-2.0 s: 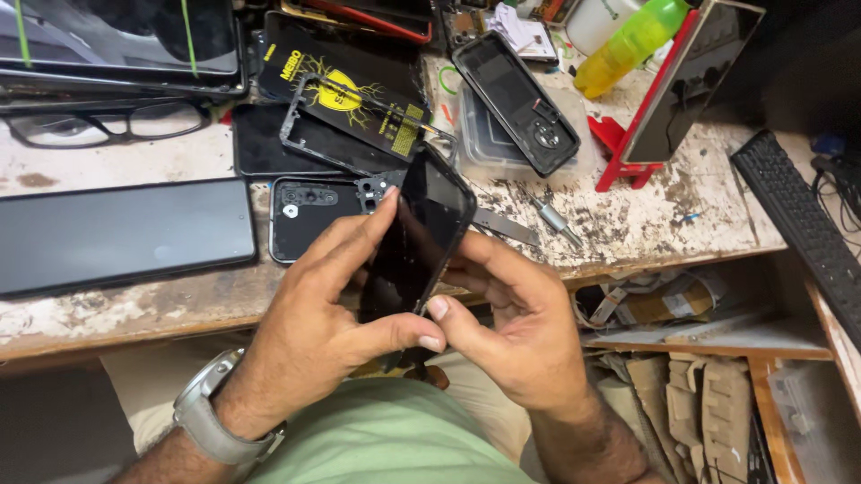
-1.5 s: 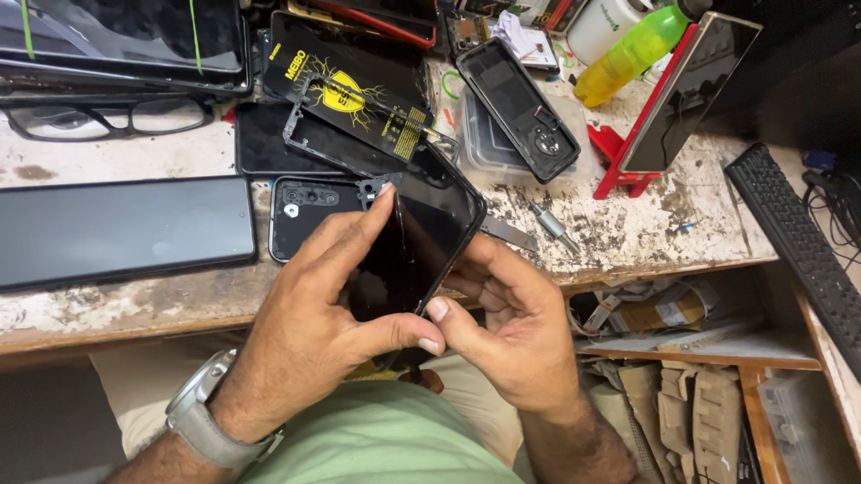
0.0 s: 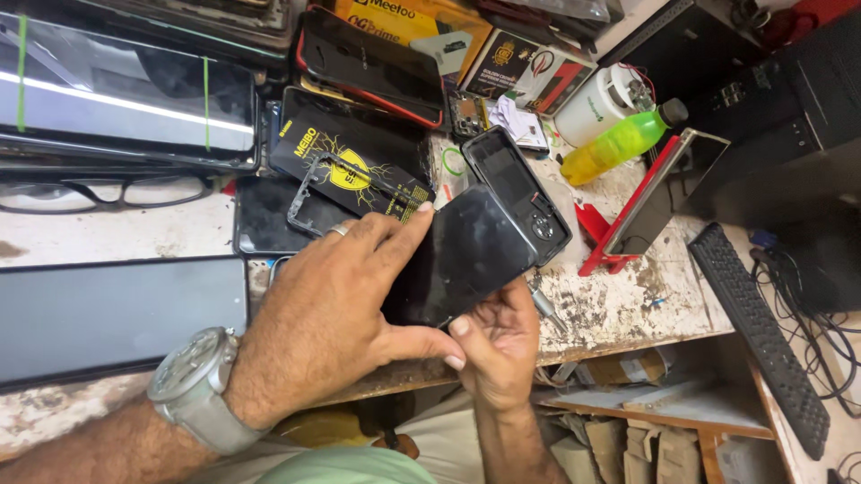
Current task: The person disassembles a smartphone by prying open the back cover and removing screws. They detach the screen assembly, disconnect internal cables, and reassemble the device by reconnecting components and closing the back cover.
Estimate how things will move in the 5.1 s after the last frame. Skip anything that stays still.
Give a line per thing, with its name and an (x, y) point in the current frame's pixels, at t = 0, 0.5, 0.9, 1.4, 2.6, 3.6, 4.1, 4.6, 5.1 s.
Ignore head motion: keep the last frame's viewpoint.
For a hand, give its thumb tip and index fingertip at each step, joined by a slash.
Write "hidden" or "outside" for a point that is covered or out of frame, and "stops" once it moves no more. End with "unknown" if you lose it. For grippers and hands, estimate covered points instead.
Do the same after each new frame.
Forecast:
black smartphone with back cover removed: (444, 266) (450, 282) (453, 282) (452, 282) (446, 282) (445, 281) (446, 280) (444, 279) (430, 284)
left hand: (458, 368)/(425, 203) (461, 377)/(427, 222) (455, 377)/(421, 227) (459, 380)/(424, 224) (457, 379)/(422, 226) (455, 382)/(424, 226) (453, 381)/(421, 226) (453, 382)/(421, 223) (412, 272)/(414, 214)
right hand: (457, 316)/(484, 252) (458, 335)/(486, 271) (461, 337)/(491, 269) (460, 337)/(490, 269) (455, 335)/(478, 274) (456, 336)/(478, 273) (454, 336)/(479, 273) (455, 331)/(476, 268) (447, 310)/(469, 248)

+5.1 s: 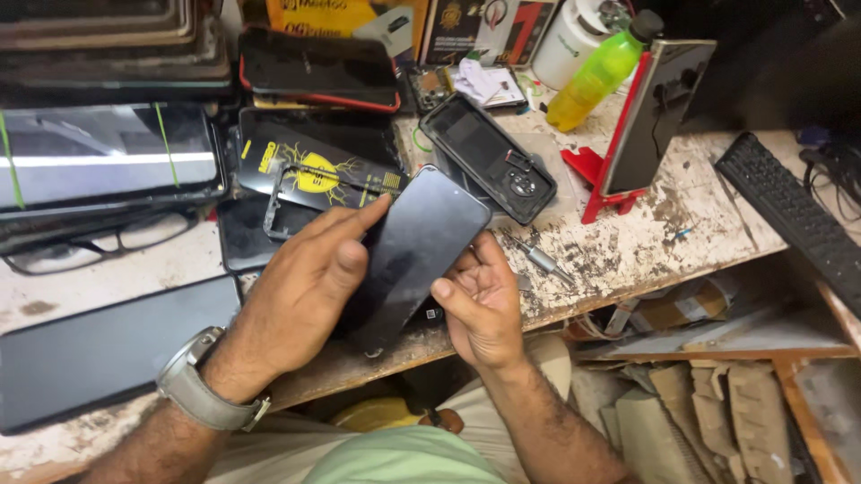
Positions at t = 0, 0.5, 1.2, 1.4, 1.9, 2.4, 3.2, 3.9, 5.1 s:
black smartphone with back cover removed: (410, 259) (423, 234) (475, 204) (483, 205) (472, 215) (457, 232) (470, 233) (467, 228) (455, 228)
left hand: (367, 252)/(379, 196) (360, 254)/(330, 146) (404, 294)/(362, 169) (402, 298)/(356, 161) (383, 280)/(330, 149) (363, 285)/(309, 159) (376, 293)/(337, 167) (390, 279)/(337, 185) (390, 286)/(317, 183)
right hand: (438, 281)/(452, 217) (448, 257)/(473, 203) (490, 239)/(532, 187) (519, 278)/(546, 202) (516, 317)/(463, 310) (516, 360)/(458, 346) (518, 368)/(457, 349) (527, 357)/(464, 346) (529, 347)/(466, 338)

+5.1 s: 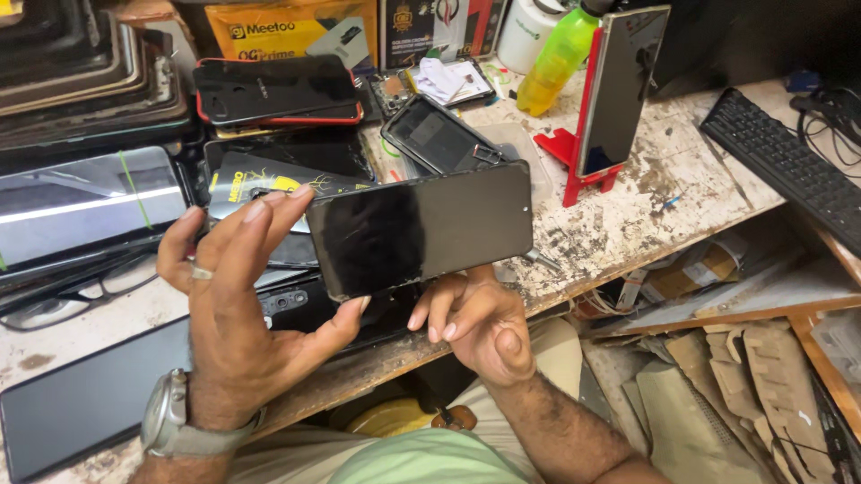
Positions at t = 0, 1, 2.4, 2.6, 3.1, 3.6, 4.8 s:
black smartphone with back cover removed: (421, 230) (421, 228) (424, 222) (424, 221) (425, 217) (420, 206) (420, 209)
left hand: (365, 295)/(265, 208) (369, 304)/(308, 209) (371, 301)/(305, 201) (371, 299)/(305, 201) (369, 296)/(296, 201) (324, 234)/(290, 179) (358, 253)/(286, 189)
right hand: (511, 338)/(452, 336) (502, 329)/(455, 278) (502, 324)/(444, 295) (503, 322)/(445, 295) (500, 317)/(441, 288) (439, 264)/(416, 245) (434, 266)/(420, 256)

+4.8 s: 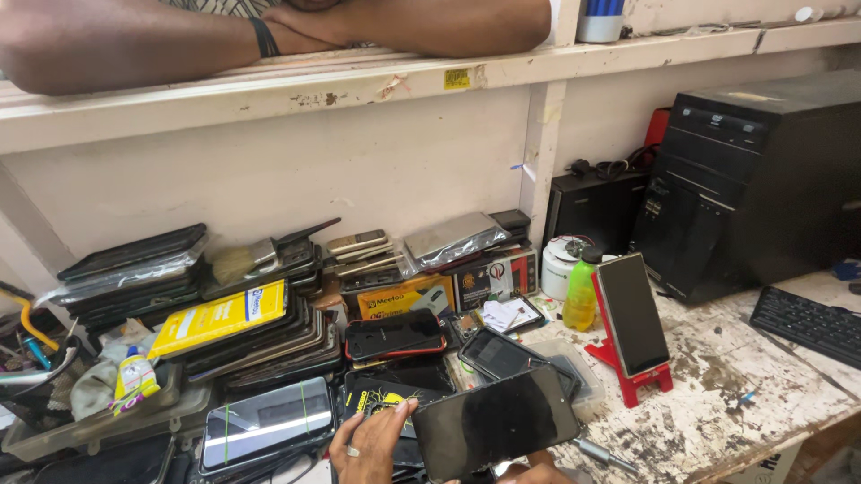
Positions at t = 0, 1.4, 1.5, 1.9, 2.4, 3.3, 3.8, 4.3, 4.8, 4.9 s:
black smartphone with back cover removed: (495, 422) (494, 422) (494, 420) (493, 419) (488, 431) (475, 436) (389, 434) (327, 427) (369, 440) (376, 444)
left hand: (446, 464)/(394, 408) (447, 475)/(398, 404) (449, 473)/(400, 403) (448, 470)/(400, 400) outside/(397, 412) outside/(408, 415) (440, 483)/(333, 402) (295, 430)/(355, 375) (315, 424)/(392, 386) (322, 425)/(401, 393)
right hand: (519, 483)/(504, 473) outside/(511, 481) (518, 479)/(500, 468) (515, 473)/(501, 462) outside outside/(498, 439) outside/(393, 446) outside/(471, 470) (499, 483)/(498, 459) (488, 473)/(487, 452)

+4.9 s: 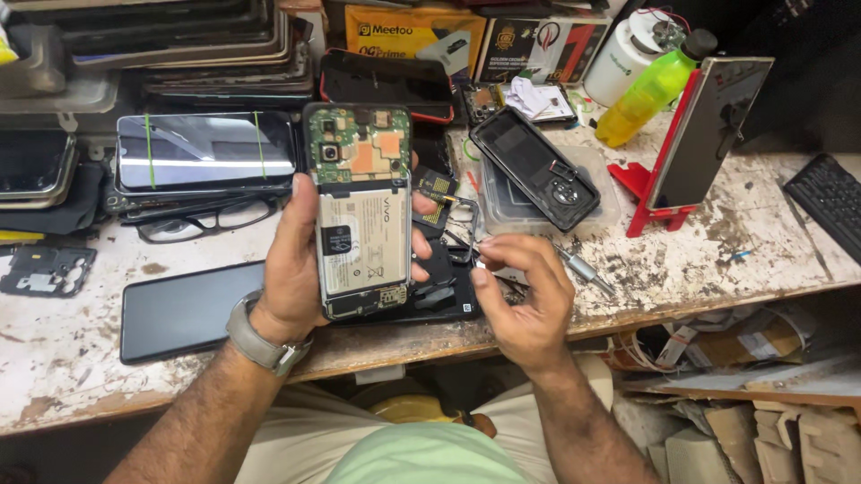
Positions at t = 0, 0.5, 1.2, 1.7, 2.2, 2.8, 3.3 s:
black smartphone with back cover removed: (361, 211) (385, 227) (390, 230) (381, 225) (366, 211) (418, 286) (417, 289)
left hand: (291, 173)/(399, 158) (326, 185)/(425, 216) (332, 191)/(432, 222) (321, 184)/(410, 186) (301, 169)/(407, 172) (437, 331)/(431, 241) (434, 327)/(425, 245)
right hand: (479, 266)/(487, 247) (425, 209)/(433, 197) (438, 222)/(451, 214) (371, 268)/(380, 208) (488, 280)/(497, 231) (655, 186)/(763, 152) (652, 166)/(761, 124)

